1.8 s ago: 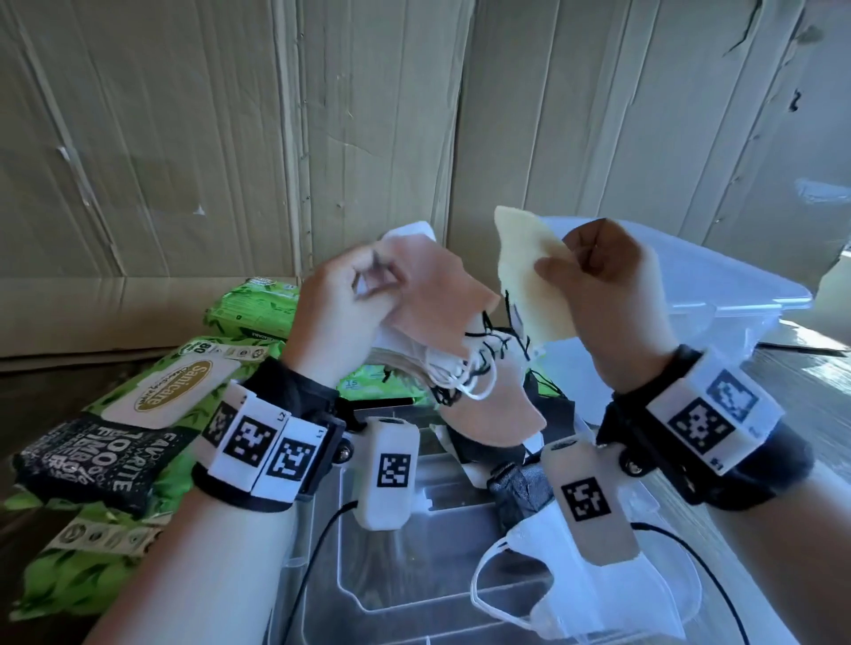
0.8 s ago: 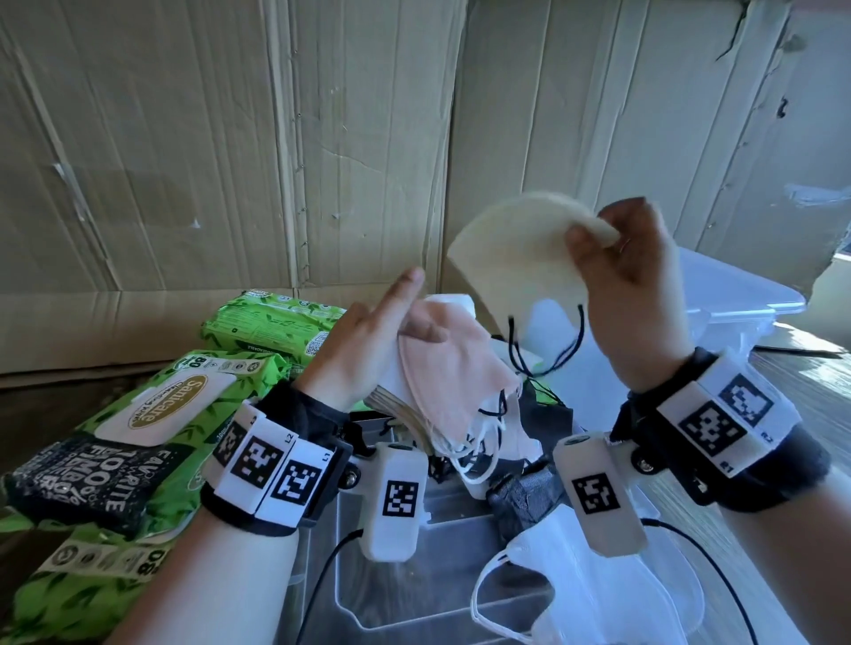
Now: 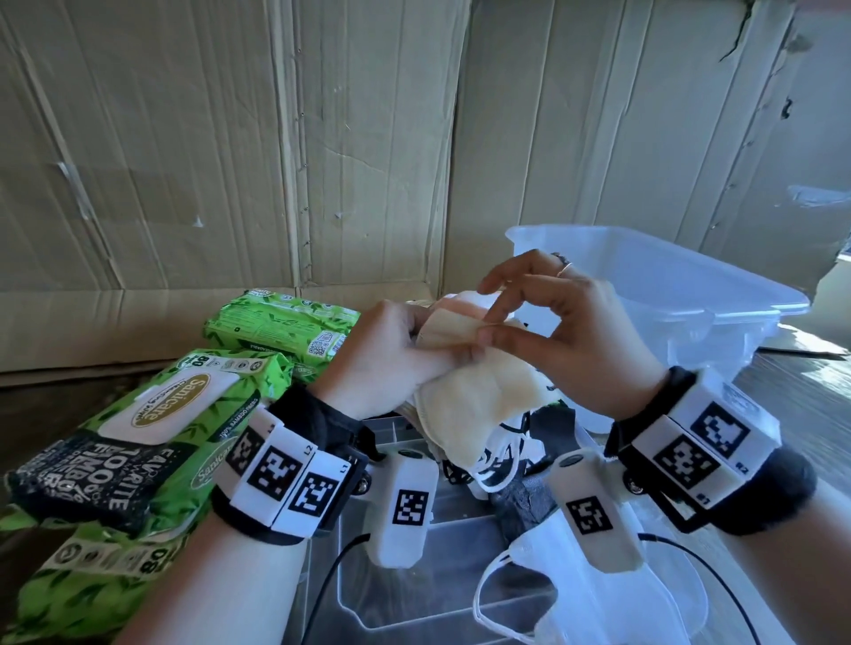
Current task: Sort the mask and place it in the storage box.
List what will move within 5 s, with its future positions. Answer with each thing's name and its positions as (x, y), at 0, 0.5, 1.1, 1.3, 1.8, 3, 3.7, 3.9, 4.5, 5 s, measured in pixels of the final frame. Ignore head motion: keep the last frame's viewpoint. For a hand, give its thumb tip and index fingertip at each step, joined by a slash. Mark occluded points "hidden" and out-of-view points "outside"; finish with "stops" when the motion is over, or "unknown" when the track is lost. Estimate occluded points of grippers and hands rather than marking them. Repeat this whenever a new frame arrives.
stack of face masks: (463, 386) (467, 393) (467, 385) (468, 385) (473, 381) (434, 368) (435, 380) (436, 379) (439, 400) (441, 403)
pale yellow mask: (479, 386) (496, 384) (486, 383) (488, 382) (486, 390) (535, 394) (559, 406) (554, 393) (491, 396) (489, 410)
left hand: (488, 352)/(482, 349) (488, 360)/(484, 342) (472, 361)/(468, 287) (474, 360)/(455, 272) (482, 354)/(480, 323) (441, 342)/(444, 321) (421, 347)/(446, 324) (423, 366)/(447, 326) (468, 373)/(478, 337) (480, 387)/(453, 329)
right hand: (474, 329)/(484, 327) (485, 326)/(502, 328) (471, 334)/(463, 287) (466, 332)/(463, 296) (478, 349)/(479, 348) (528, 343)/(517, 342) (533, 336)/(527, 343) (520, 334)/(500, 360) (473, 361)/(475, 307) (475, 376)/(446, 331)

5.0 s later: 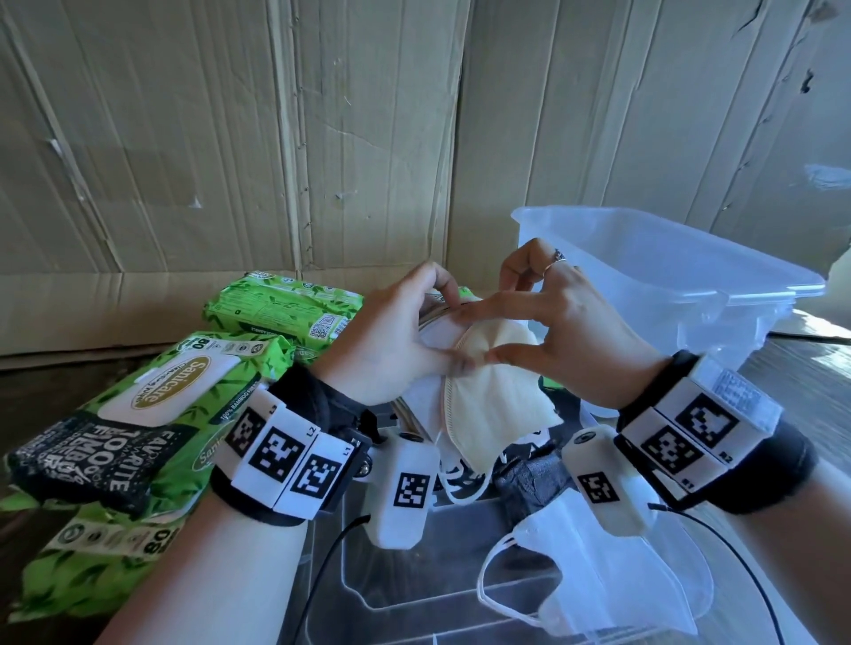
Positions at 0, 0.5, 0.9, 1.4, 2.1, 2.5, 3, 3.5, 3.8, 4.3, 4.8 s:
stack of face masks: (445, 386) (451, 375) (468, 348) (477, 349) (487, 355) (504, 341) (516, 299) (518, 344) (510, 344) (458, 294) (488, 336)
pale yellow mask: (495, 392) (523, 374) (497, 339) hidden hidden hidden hidden hidden hidden hidden hidden
left hand: (485, 369)/(458, 310) (455, 343)/(469, 338) (463, 274)/(478, 305) (457, 317)/(483, 314) (476, 349)/(480, 345) (509, 346)/(463, 190) (493, 284)/(382, 217) (487, 319)/(512, 264) (486, 340)/(526, 328) (446, 293)/(447, 274) (479, 318)/(506, 281)
right hand: (480, 358)/(450, 312) (531, 338)/(542, 321) (476, 312)/(494, 308) (487, 326)/(497, 284) (504, 327)/(527, 210) (495, 346)/(475, 301) (500, 307)/(490, 271) (504, 354)/(486, 288) (496, 354)/(494, 289) (521, 353)/(516, 303) (575, 301)/(558, 207)

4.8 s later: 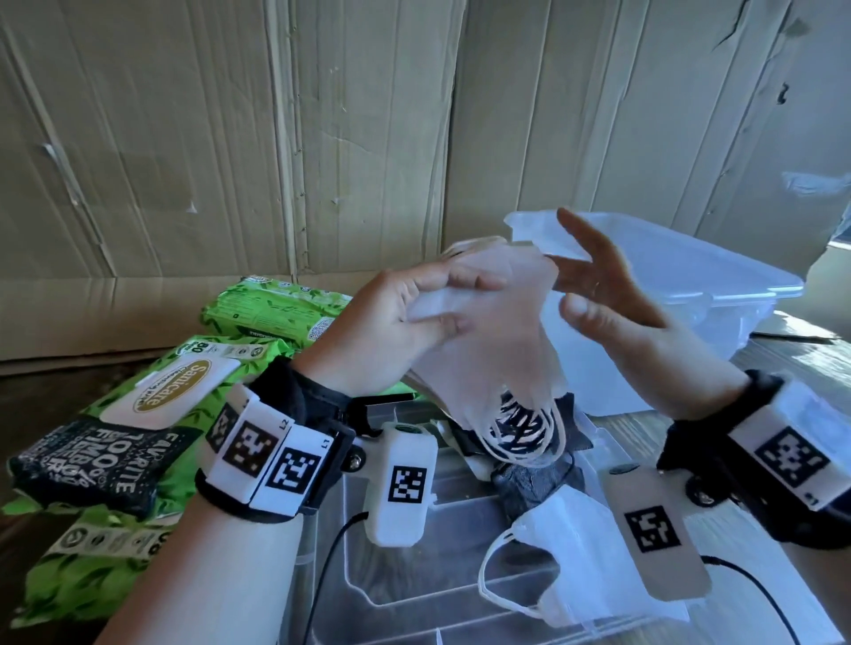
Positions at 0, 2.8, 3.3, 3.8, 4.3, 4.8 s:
stack of face masks: (489, 335) (567, 319) (582, 293) (582, 293) (582, 293) hidden
pink mask with black loops: (484, 412) (484, 412) (484, 412) (484, 412) (469, 393) (474, 431)
white mask: hidden (504, 344) (504, 344) (490, 333) (475, 321) (555, 409)
black mask: (483, 444) (483, 444) (483, 444) (483, 444) (468, 423) (447, 445)
right hand: (573, 301)/(553, 213) (547, 314)/(547, 300) (548, 253)/(550, 237) (490, 283)/(482, 290) (494, 321)/(491, 322) (536, 422)/(537, 371)

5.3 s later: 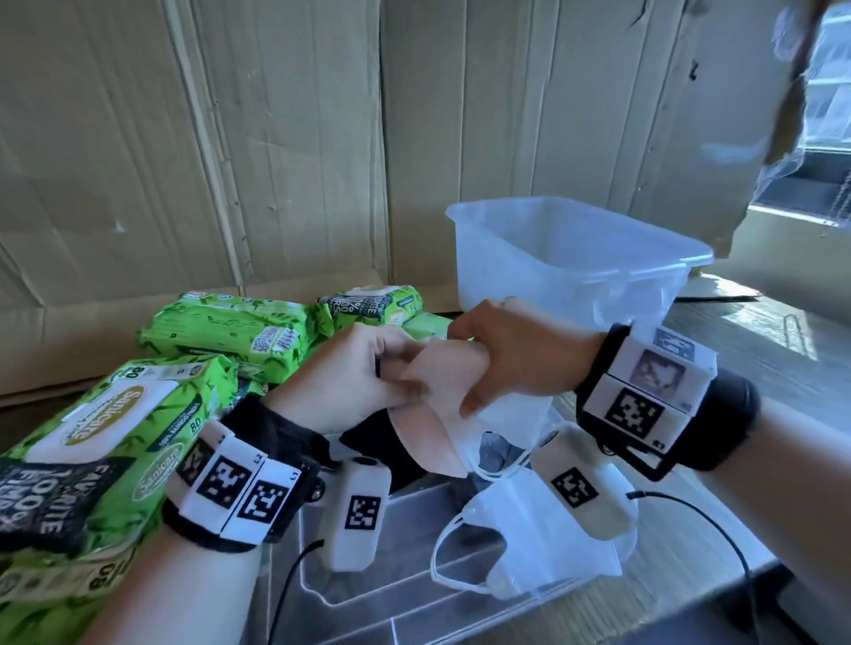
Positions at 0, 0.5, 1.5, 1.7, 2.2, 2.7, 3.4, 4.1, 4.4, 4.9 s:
pink mask with black loops: (428, 432) (410, 429) (448, 402) (483, 392) (499, 415) (475, 388) (488, 416) (558, 372) (574, 374) (496, 400)
white mask: (472, 392) (449, 383) (487, 436) (517, 427) (512, 425) (520, 432) (501, 430) (566, 377) (580, 376) (498, 405)
black mask: (383, 446) (357, 441) (390, 411) (411, 403) (438, 402) (434, 418) (429, 444) (467, 382) (453, 364) (456, 358)
left hand: (443, 396)/(446, 369) (402, 389)/(423, 380) (432, 385)/(445, 346) (435, 373)/(443, 361) (478, 390)/(479, 381) (500, 384)/(488, 399) (487, 384)/(497, 404) (473, 369)/(492, 341) (450, 350)/(472, 330) (448, 371)/(464, 334)
right hand: (452, 414)/(457, 368) (463, 341)/(463, 339) (491, 404)/(503, 413) (531, 403)/(535, 404) (543, 396)/(529, 386) (552, 402)/(539, 391) (503, 392)/(514, 338) (585, 341)/(603, 345) (589, 348)/(586, 337) (503, 372)/(498, 367)

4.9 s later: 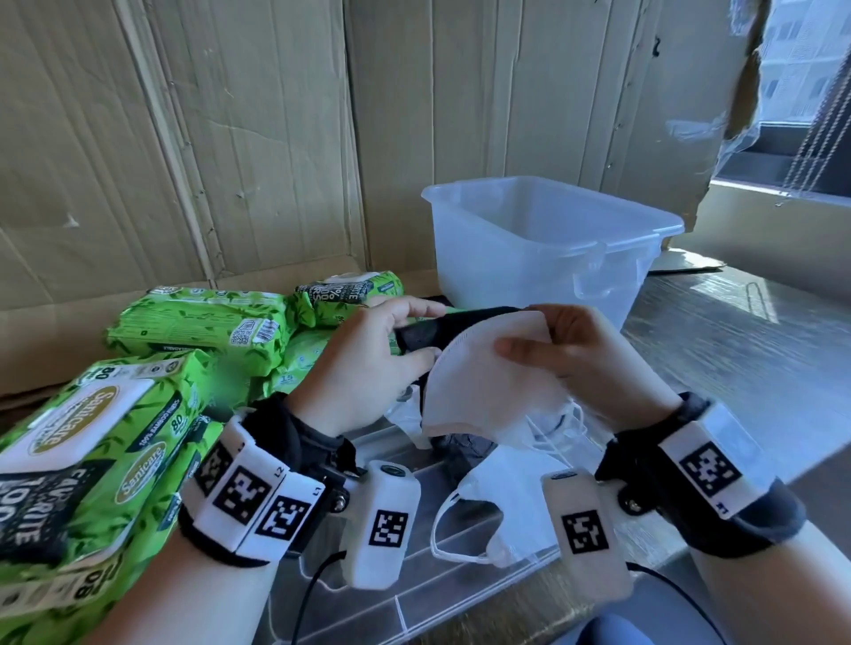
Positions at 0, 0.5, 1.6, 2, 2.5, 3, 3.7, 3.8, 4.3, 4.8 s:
white mask: (489, 379) (494, 382) (492, 363) (481, 368) (491, 386) (480, 375) (485, 381) (485, 382) (435, 373) hidden
black mask: (445, 335) (469, 339) (432, 390) (432, 372) (454, 366) (450, 352) (446, 346) (445, 346) (442, 342) (404, 334)
left hand: (438, 349)/(452, 311) (463, 351)/(479, 310) (478, 362)/(486, 329) (464, 367)/(483, 319) (484, 363)/(494, 342) (468, 362)/(477, 312) (472, 361)/(498, 317) (469, 359)/(488, 293) (409, 266)/(465, 314) (397, 344)/(420, 312)
right hand: (492, 346)/(487, 342) (526, 349)/(508, 340) (494, 328)/(510, 278) (503, 334)/(518, 333) (504, 343)/(525, 284) (502, 344)/(533, 342) (499, 346)/(514, 287) (481, 363)/(475, 338) (443, 381)/(438, 364) (516, 504)/(443, 462)

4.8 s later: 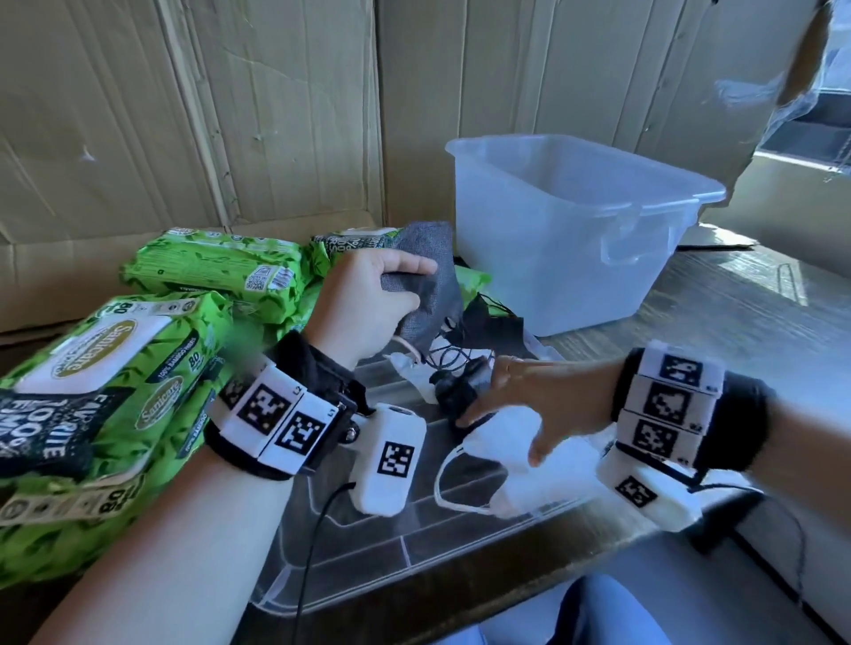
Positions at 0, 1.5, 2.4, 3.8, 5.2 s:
black mask: (423, 286) (442, 263) (451, 237) (451, 243) hidden
white mask with white loops: (532, 463) (462, 319) (472, 300) (450, 308) (445, 338)
crumpled dark gray mask: (465, 392) (465, 392) (465, 392) (465, 392) (446, 280)
left hand: (415, 296)/(441, 265) (445, 309)/(450, 314) (470, 278)/(464, 296) (425, 286)/(468, 270) (446, 278)/(455, 261)
right hand: (523, 461)/(453, 417) (440, 295)/(446, 263) (476, 253)/(503, 210) (468, 279)/(469, 270) (448, 265)/(456, 185)

